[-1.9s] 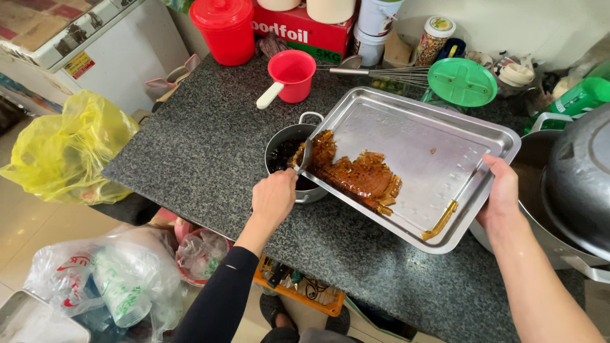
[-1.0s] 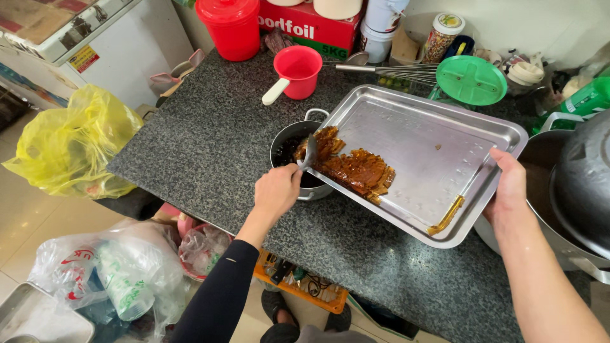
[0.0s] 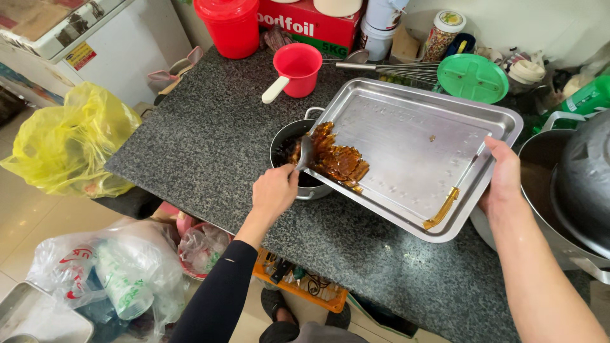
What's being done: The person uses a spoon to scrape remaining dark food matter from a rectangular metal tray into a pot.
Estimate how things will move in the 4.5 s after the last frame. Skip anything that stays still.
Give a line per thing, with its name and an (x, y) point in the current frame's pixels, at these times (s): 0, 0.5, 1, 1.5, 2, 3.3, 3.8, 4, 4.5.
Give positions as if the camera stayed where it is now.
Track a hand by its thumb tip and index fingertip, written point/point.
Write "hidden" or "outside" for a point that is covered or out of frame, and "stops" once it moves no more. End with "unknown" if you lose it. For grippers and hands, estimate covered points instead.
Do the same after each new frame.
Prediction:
rectangular metal tray: (410, 155) (408, 149) (396, 147) (391, 145) (391, 146) (396, 144) (397, 128) (396, 117) (389, 106)
large metal spoon: (304, 156) (317, 163) (369, 171) (411, 185) (397, 132) (328, 168) (316, 161) (310, 162) (327, 151)
left hand: (297, 172)/(296, 173) (307, 179)/(307, 178) (355, 186)/(353, 183) (391, 198)/(390, 196) (389, 142)/(388, 149) (319, 179)/(317, 179) (308, 174)/(307, 171) (304, 173)/(302, 172) (317, 162)/(315, 161)
right hand: (490, 138)/(468, 137) (484, 125)/(459, 122) (475, 123)/(449, 122) (471, 120)/(444, 120) (469, 122)/(442, 123) (473, 116)/(444, 114) (472, 93)/(448, 94) (467, 82)/(448, 83) (458, 68)/(441, 64)

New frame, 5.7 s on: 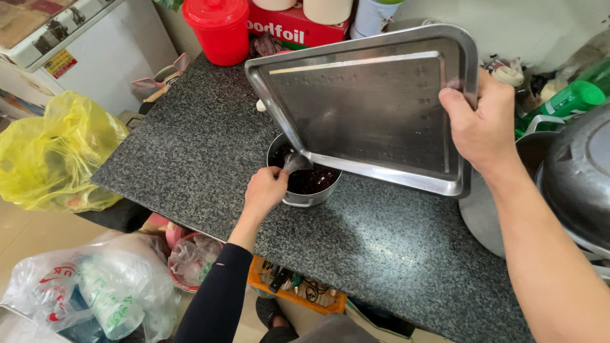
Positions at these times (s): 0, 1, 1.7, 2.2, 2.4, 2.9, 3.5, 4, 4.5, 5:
rectangular metal tray: (367, 110) (382, 149) (357, 162) (355, 155) (366, 140) (307, 121) (203, 132) (169, 160) (129, 198) outside
large metal spoon: (293, 165) (364, 146) (363, 149) (348, 133) (355, 123) (296, 104) (193, 117) (162, 146) (117, 183) outside
small two-handled metal pot: (305, 171) (305, 171) (305, 171) (305, 171) (305, 171) (305, 171) (305, 171) (297, 166) (270, 176) (181, 250)
left hand: (285, 170)/(284, 173) (336, 167)/(342, 145) (339, 165)/(346, 150) (328, 146)/(321, 114) (271, 136)/(246, 109) (280, 158)/(276, 151) (173, 180)/(174, 172) (139, 206)/(140, 197) (96, 254)/(97, 245) outside
right hand: (447, 92)/(445, 96) (457, 166)/(450, 164) (432, 175)/(423, 173) (428, 169)/(420, 166) (439, 160)/(430, 155) (371, 148)/(368, 146) (344, 150)/(349, 162) (321, 195)/(310, 196) (316, 195)/(307, 198) (248, 209)/(244, 221)

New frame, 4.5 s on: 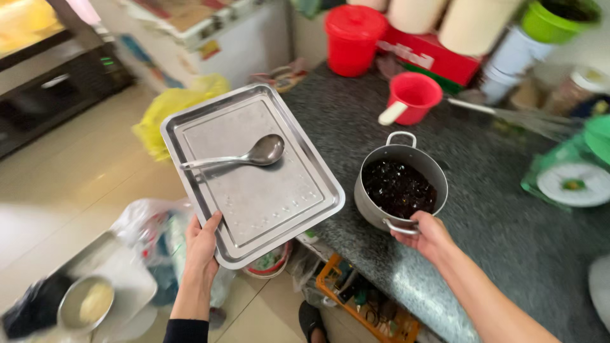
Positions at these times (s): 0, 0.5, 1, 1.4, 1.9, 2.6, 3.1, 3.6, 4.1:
rectangular metal tray: (251, 173) (140, 316) outside outside outside outside outside outside outside
large metal spoon: (246, 158) (97, 338) outside outside outside outside outside outside outside
small two-handled metal pot: (401, 188) (318, 223) outside outside outside outside outside outside (16, 17)
left hand: (217, 213)/(218, 206) outside outside outside outside outside outside outside outside
right hand: (413, 218)/(400, 219) (350, 213)/(341, 223) (176, 321)/(173, 342) outside outside outside outside outside (82, 69)/(85, 73)

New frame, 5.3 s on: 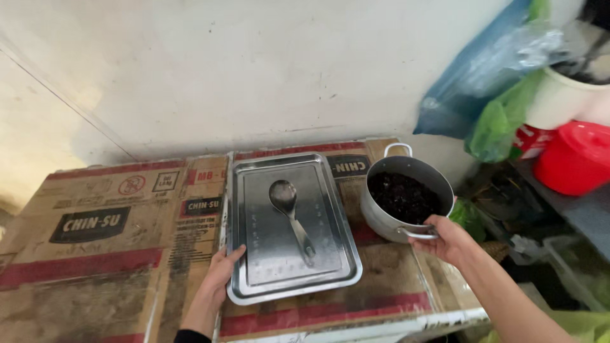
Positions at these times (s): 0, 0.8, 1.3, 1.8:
rectangular metal tray: (292, 227) (301, 196) stops
large metal spoon: (291, 214) (305, 184) stops
small two-handled metal pot: (407, 198) (382, 159) stops
left hand: (242, 247)/(244, 242) (262, 208)/(265, 208) (263, 211)/(248, 217) (295, 183)/(287, 174)
right hand: (427, 222)/(416, 228) (398, 179)/(389, 185) (419, 167)/(415, 178) (507, 218)/(504, 221)

